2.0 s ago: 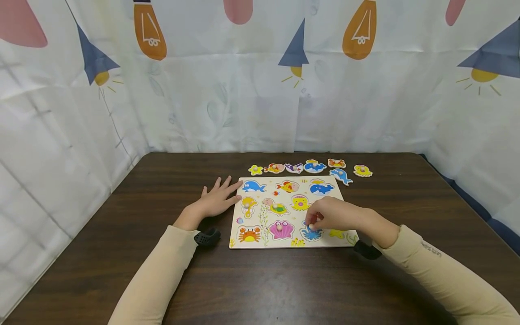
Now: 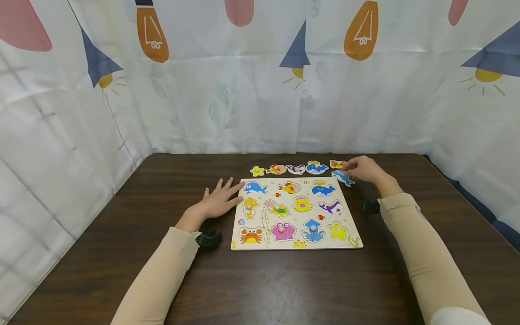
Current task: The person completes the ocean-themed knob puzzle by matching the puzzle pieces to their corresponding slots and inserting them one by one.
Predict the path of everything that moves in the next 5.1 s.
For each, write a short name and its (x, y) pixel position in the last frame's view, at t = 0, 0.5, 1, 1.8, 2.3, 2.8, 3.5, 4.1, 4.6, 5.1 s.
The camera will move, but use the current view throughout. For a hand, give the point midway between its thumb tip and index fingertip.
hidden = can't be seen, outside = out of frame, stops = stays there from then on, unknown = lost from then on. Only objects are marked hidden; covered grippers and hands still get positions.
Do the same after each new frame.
light blue dolphin puzzle piece: (342, 176) (342, 176) (342, 176) (341, 170) (325, 167) (302, 167) (271, 174) (257, 184) (253, 185) (252, 187)
right hand: (338, 173) (338, 175) (338, 175) (338, 169) (320, 166) (298, 166) (265, 175) (251, 182) (245, 185) (243, 187)

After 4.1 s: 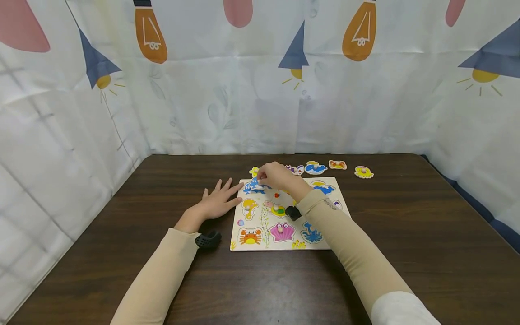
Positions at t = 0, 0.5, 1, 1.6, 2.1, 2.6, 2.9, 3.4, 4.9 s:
right hand: (250, 183) (244, 186) (242, 188) (242, 188) (242, 189) (249, 183) (260, 176) (286, 164) (356, 164)

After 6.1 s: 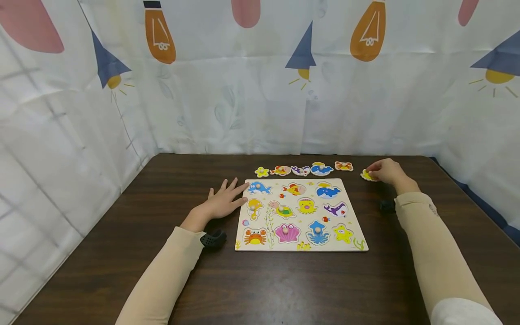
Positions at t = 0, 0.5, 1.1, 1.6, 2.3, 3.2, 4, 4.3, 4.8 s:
yellow octopus puzzle piece: (369, 175) (366, 172) (353, 176) (337, 180) (321, 193) (308, 205) stops
right hand: (365, 173) (360, 170) (345, 173) (329, 178) (312, 194) (299, 206) stops

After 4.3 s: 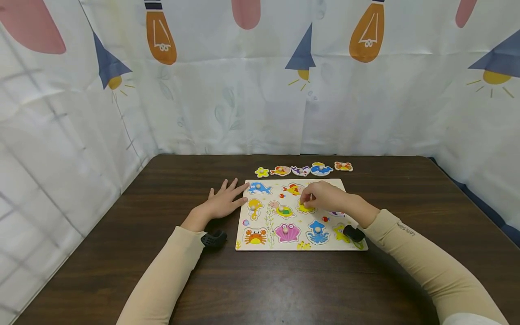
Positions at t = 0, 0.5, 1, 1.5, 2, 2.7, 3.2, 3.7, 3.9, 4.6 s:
orange crab puzzle piece: (344, 166) (344, 166) (344, 166) (344, 166) (344, 166) (342, 169) (343, 170) (343, 169) (344, 167) (334, 171)
right hand: (296, 208) (296, 207) (308, 185) (333, 162) (339, 163) (340, 168) (340, 168) (341, 169) (341, 168) (330, 173)

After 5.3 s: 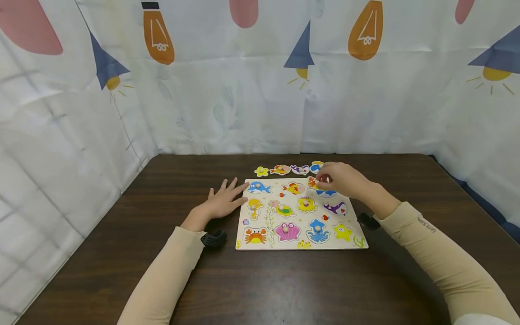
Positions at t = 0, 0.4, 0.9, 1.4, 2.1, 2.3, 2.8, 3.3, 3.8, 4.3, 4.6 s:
orange crab puzzle piece: (315, 182) (303, 193) (284, 206) (267, 217) (255, 232) stops
right hand: (311, 186) (299, 197) (279, 211) (262, 222) (250, 235) (249, 236) (246, 238) (245, 239) (250, 230) (284, 177) (307, 157)

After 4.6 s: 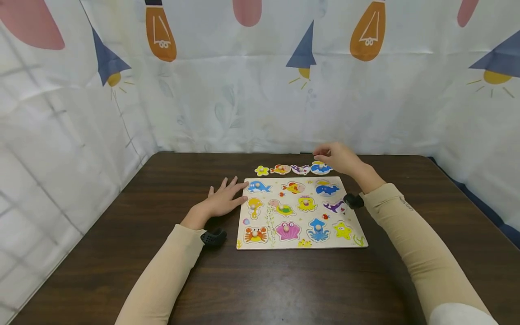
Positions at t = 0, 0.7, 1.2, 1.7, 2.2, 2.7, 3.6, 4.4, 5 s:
blue spouting whale puzzle piece: (321, 168) (321, 168) (318, 168) (319, 169) (321, 165) (322, 170) (324, 184) (325, 188) (324, 189)
right hand: (308, 157) (314, 162) (314, 166) (315, 167) (317, 163) (317, 169) (317, 181) (321, 188) (319, 189)

